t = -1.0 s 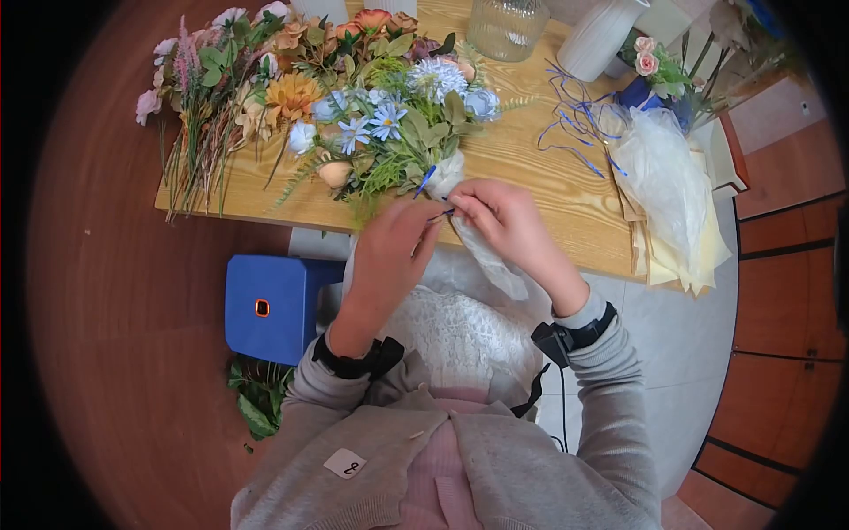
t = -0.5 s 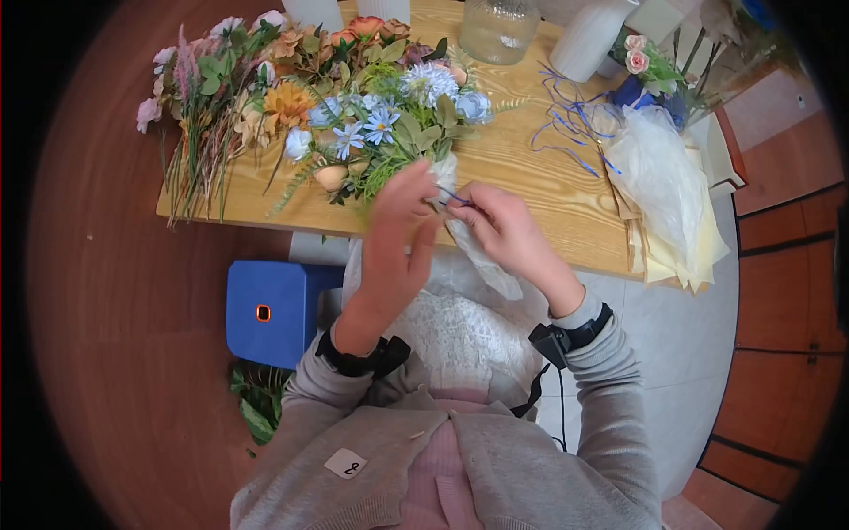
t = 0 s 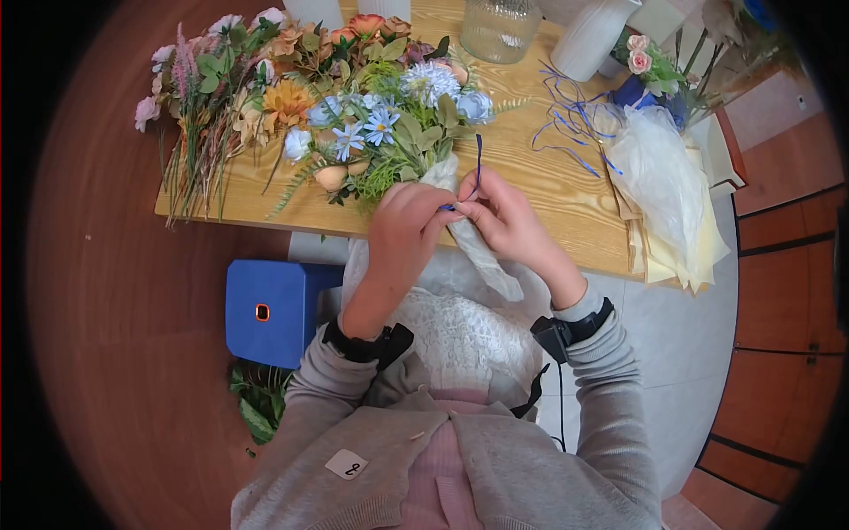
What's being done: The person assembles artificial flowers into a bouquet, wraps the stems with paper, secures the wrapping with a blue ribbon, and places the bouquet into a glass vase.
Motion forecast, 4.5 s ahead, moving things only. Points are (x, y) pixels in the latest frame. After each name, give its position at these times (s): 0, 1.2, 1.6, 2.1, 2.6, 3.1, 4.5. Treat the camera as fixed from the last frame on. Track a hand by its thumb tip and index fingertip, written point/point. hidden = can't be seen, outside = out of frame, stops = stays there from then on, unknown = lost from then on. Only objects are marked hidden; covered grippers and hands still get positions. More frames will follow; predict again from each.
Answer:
blue ribbon: (456, 205) (451, 211) (451, 213) (449, 215) (451, 214) (452, 214) (437, 218)
left hand: (455, 213)/(450, 201) (444, 208)/(438, 205) (442, 206)/(439, 205) (440, 208)/(437, 205) (442, 208)/(439, 204) (435, 202)/(431, 194) (435, 246)/(429, 243)
right hand: (465, 207)/(467, 197) (464, 217)/(464, 207) (464, 209)/(465, 206) (462, 226)/(465, 215) (463, 226)/(468, 217) (477, 228)/(482, 220) (439, 205)/(459, 205)

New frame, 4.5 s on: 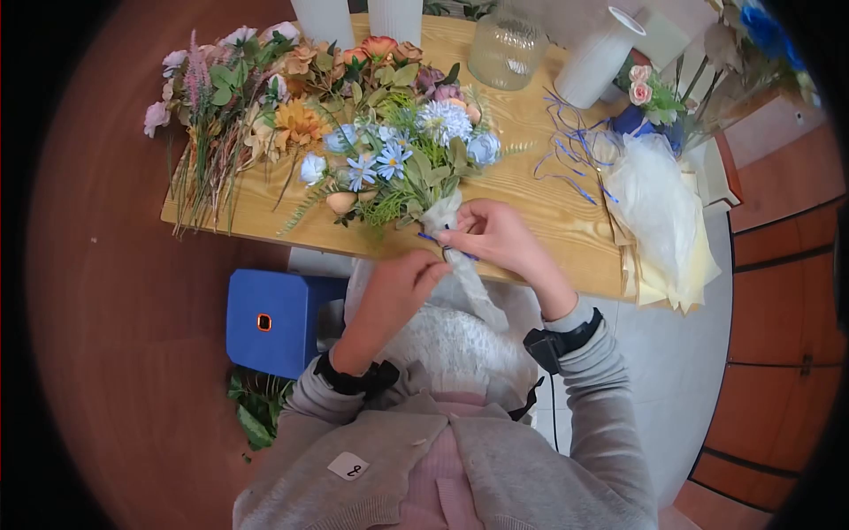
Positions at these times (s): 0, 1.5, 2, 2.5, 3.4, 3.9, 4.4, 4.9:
artificial flower bouquet with wrapped stems: (409, 167) (509, 96) (541, 94) (538, 114) (591, 85) outside outside outside
left hand: (440, 271)/(434, 267) (457, 213)/(456, 187) (484, 194)/(493, 175) (475, 210)/(475, 162) (504, 172)/(515, 138) outside outside outside

